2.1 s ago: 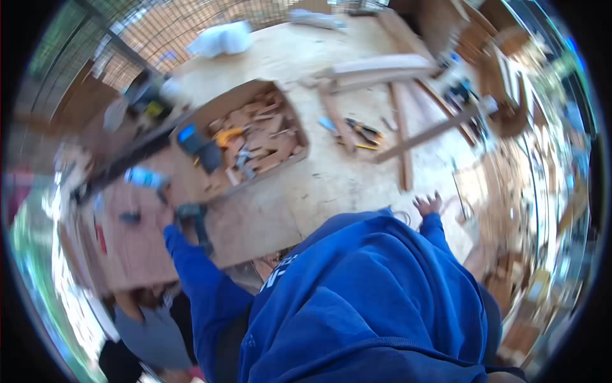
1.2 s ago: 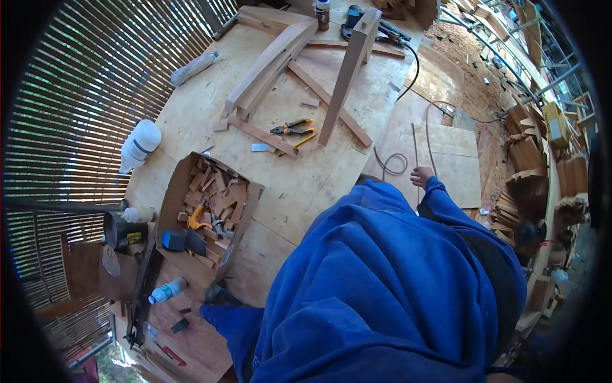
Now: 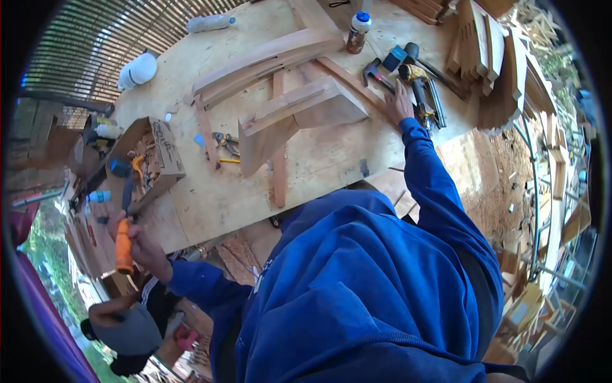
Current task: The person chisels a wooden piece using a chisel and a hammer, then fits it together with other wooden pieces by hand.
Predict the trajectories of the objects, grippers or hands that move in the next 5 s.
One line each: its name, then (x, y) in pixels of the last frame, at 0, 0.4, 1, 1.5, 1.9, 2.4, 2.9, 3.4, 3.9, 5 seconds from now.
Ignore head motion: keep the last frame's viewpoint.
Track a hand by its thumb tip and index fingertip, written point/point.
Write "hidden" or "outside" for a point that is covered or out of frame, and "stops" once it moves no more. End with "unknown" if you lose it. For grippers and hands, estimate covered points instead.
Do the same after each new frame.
orange-handled chisel: (124, 225) (126, 153) (276, 23) (304, 35) (311, 43) (264, 52) (267, 54) (275, 46) (311, 57) (301, 48)
claw hammer with red and black handle: (384, 82) (388, 83) (420, 81) (423, 122) (425, 124) (424, 130) (423, 127) (424, 126) (520, 99) (572, 128)
left hand: (124, 227)/(119, 215) (127, 180)/(119, 108) (280, 12)/outside (323, 38)/(324, 27) (339, 68)/(325, 63) (331, 93)/(313, 68) (334, 94)/(316, 66) (332, 90)/(317, 67) (331, 78)/(325, 55) (325, 70)/(317, 62)
right hand: (386, 94)/(396, 80) (387, 91)/(398, 87) (415, 73)/(412, 85) (420, 116)/(414, 120) (424, 117)/(417, 121) (422, 118)/(418, 122) (421, 117)/(416, 122) (424, 114)/(417, 118) (512, 55)/(491, 37) unknown

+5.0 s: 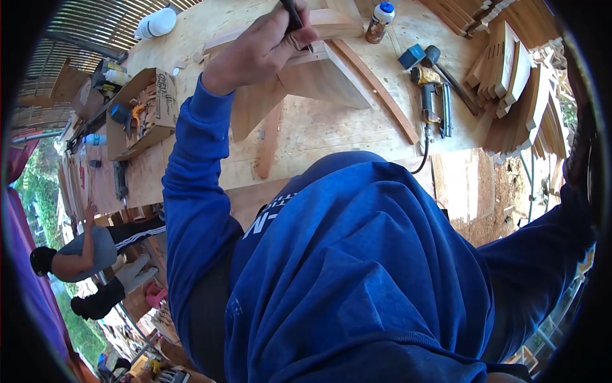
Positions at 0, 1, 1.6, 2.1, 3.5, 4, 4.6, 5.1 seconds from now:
orange-handled chisel: (292, 13) (308, 30) (308, 33) (306, 47) (311, 52) (306, 27) (315, 14) (311, 19)
claw hammer with red and black handle: (579, 144) (544, 126) (529, 112) (542, 120) (493, 102) (519, 63) (528, 27) (497, 63)
left hand: (312, 38)/(307, 29) (334, 43)/(338, 8) (327, 40)/(329, 13) (334, 45)/(342, 16) (332, 39)/(332, 12) (328, 33)/(329, 6) (326, 39)/(326, 14) (319, 41)/(320, 27)

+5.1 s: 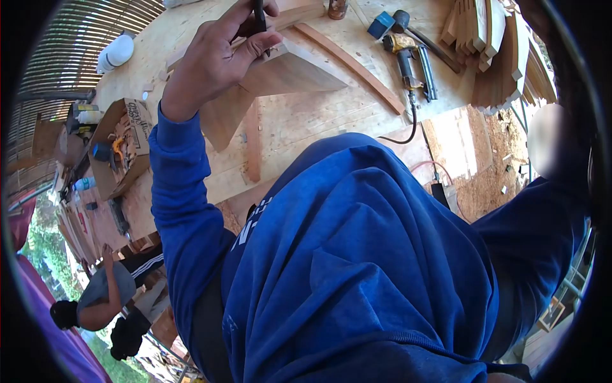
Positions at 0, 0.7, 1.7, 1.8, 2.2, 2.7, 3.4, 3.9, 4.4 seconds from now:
orange-handled chisel: (259, 13) (243, 5) (347, 16) (361, 18) (338, 46) (327, 48) (311, 36) (417, 96) (409, 85)
claw hammer with red and black handle: (488, 29) (465, 41) (368, 68) stops
V-shaped joined wooden piece: (273, 74) (273, 74) (273, 74) (273, 74) (259, 85) (260, 89) (257, 68) (276, 69) (283, 68)
left hand: (274, 36)/(272, 20) (277, 38)/(266, 27) (245, 59)/(206, 2) (248, 101)/(221, 49) (245, 97)/(229, 72) (245, 92)/(232, 67) (240, 80)/(229, 60) (265, 77)/(277, 42) (263, 72)/(276, 52)

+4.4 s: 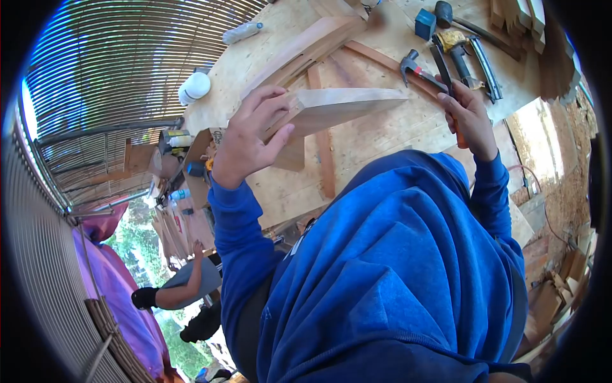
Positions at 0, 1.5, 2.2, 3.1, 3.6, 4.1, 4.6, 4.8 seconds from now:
orange-handled chisel: (451, 94) (438, 71) stops
V-shaped joined wooden piece: (311, 111) (303, 124) stops
long curved L-shaped wooden piece: (304, 43) (304, 43) (317, 37) (179, 91) (281, 15) outside (231, 61) (226, 103)
left hand: (283, 126)/(286, 111) (237, 179)/(225, 169) (303, 61)/(294, 45) (186, 109)/(164, 83) (240, 172)/(207, 168) (302, 141)/(300, 128) (194, 178)/(151, 180) (206, 160)/(163, 138)
right hand: (441, 96)/(434, 80) (311, 75)/(303, 57) (410, 235)/(419, 224) outside outside outside outside outside

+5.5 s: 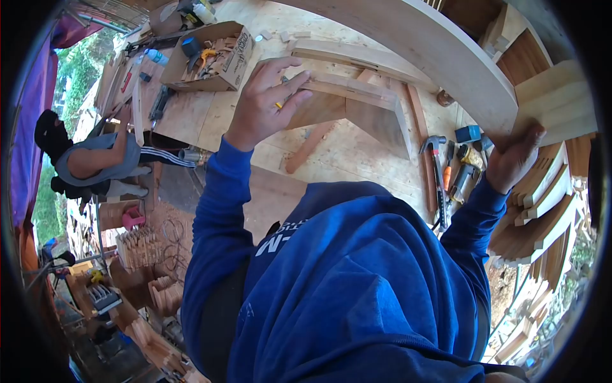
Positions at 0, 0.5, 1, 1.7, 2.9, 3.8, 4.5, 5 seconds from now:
orange-handled chisel: (448, 167) (448, 167) (448, 167) (448, 167) (448, 167) (448, 167) (453, 160) (456, 156)
V-shaped joined wooden piece: (346, 103) (346, 103) (354, 105) (350, 104) (246, 71) (300, 154) (302, 110) (299, 120)
long curved L-shaped wooden piece: (435, 48) (440, 56) (380, 34) (378, 59) stops
left hand: (307, 95)/(307, 76) (310, 95)/(306, 66) (323, 93)/(316, 72) (326, 105)/(315, 77) (239, 153)/(185, 100) (202, 174)/(237, 146) (249, 131)/(303, 86) (264, 123)/(316, 88)
right hand: (541, 135)/(535, 112) (538, 132)/(531, 111) (439, 38)/(433, 47) (414, 66)/(413, 59) (184, 82)/(205, 62) (350, 144)/(323, 125) (434, 155)/(445, 154) (453, 159)/(456, 158)

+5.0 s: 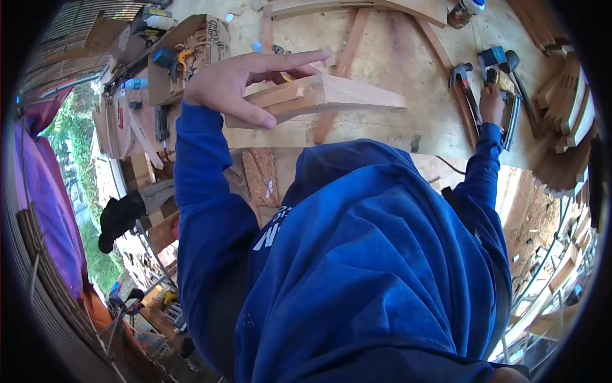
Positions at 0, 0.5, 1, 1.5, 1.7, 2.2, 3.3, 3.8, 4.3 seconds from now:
orange-handled chisel: (486, 82) (446, 137) (441, 74) (431, 82) (429, 80) (401, 45) (438, 85) (445, 43) (431, 63)
claw hammer with red and black handle: (471, 100) (471, 100) (471, 100) (467, 84) (467, 101) (456, 178) (581, 181) (565, 169) (552, 192)
V-shaped joined wooden piece: (311, 97) (278, 98) (300, 100) (283, 99) (281, 103) (264, 88) (279, 115) (264, 108) (269, 118)
left hand: (274, 135)/(318, 62) (372, 17)/(416, 29) (437, 67)/(459, 78) (412, 69)/(443, 71) (405, 73)/(441, 68) (379, 48)/(433, 7) (392, 86)/(442, 58) (364, 9)/(423, 20) (394, 59)/(412, 43)
right hand: (483, 87)/(486, 84) (439, 157)/(449, 123) (493, 97)/(501, 81) (463, 90)/(473, 100) (469, 105)/(471, 116) (469, 165)/(457, 161) unknown

